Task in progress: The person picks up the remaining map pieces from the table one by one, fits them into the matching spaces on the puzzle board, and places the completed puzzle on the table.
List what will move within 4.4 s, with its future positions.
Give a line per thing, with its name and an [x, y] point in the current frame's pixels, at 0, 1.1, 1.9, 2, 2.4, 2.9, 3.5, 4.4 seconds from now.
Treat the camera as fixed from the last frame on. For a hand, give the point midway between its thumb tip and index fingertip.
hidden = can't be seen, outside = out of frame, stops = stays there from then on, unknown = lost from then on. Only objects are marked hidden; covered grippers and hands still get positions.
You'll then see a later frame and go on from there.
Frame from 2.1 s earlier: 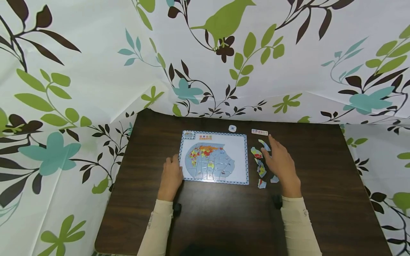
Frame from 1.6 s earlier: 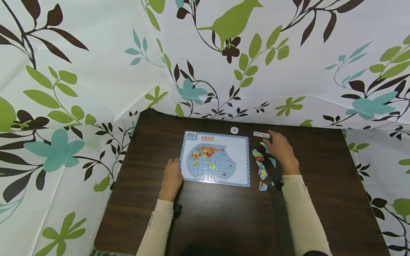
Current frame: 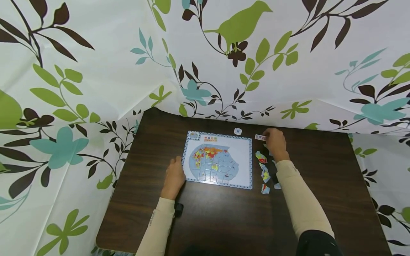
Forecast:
rectangular title puzzle piece with red lettering: [262, 138] [240, 133] [227, 140] stops
right hand: [266, 136] [244, 132] [230, 140] [230, 140] [229, 140] [239, 130] [238, 131] [242, 129]

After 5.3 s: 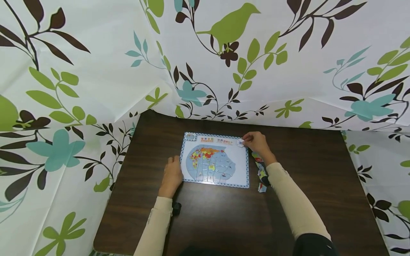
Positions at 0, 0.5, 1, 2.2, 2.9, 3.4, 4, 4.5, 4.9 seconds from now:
green and red North America puzzle piece: [257, 157] [257, 157] [257, 157] [257, 157] [256, 156] [255, 153] [236, 149] [230, 152] [229, 154]
right hand: [243, 141] [241, 143] [249, 138] [260, 151] [259, 156] [257, 152] [238, 148] [232, 150] [231, 152]

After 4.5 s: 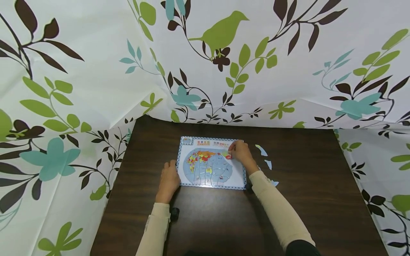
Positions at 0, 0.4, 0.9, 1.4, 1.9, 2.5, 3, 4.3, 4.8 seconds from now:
thin curved blue and green puzzle piece: [261, 150] [261, 150] [261, 150] [261, 150] [261, 150] [261, 149] [259, 149] [230, 151] [229, 152]
right hand: [228, 152] [227, 154] [228, 154] [225, 154] [235, 145] [263, 150] [263, 151] [233, 153] [232, 154]

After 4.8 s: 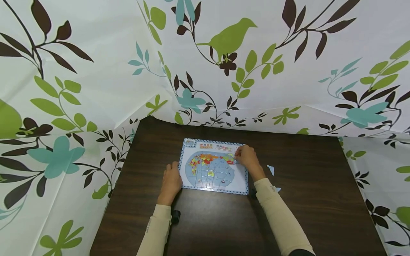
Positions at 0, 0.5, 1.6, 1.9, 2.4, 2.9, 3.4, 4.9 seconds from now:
small tapered blue ocean puzzle piece: [272, 170] [272, 170] [272, 170] [272, 170] [271, 168] [270, 170] [269, 169] [240, 166]
right hand: [235, 158] [235, 159] [259, 152] [268, 158] [273, 171] [274, 173] [273, 172] [242, 168]

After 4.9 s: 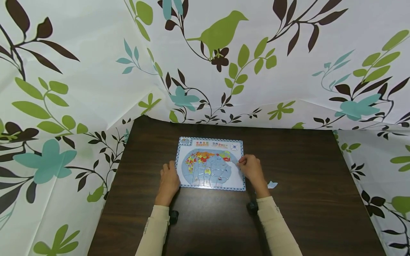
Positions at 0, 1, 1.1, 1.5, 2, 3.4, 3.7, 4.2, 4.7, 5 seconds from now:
blue and yellow South America puzzle piece: [257, 174] [257, 174] [257, 174] [257, 174] [257, 174] [256, 172] [257, 173] [247, 166] [234, 167] [234, 170]
right hand: [239, 165] [237, 164] [238, 164] [242, 161] [259, 165] [259, 178] [262, 177] [252, 167] [238, 168] [238, 170]

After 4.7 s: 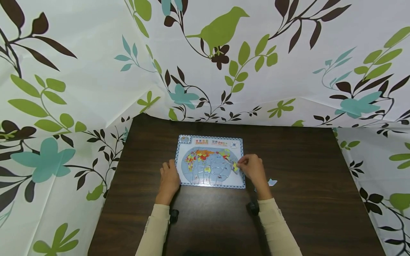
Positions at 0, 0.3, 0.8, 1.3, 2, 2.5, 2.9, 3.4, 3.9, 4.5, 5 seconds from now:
right hand: [238, 166] [237, 168] [237, 169] [233, 168] [231, 169] [231, 170] [232, 170] [240, 163] [263, 164] [260, 182] [258, 190]

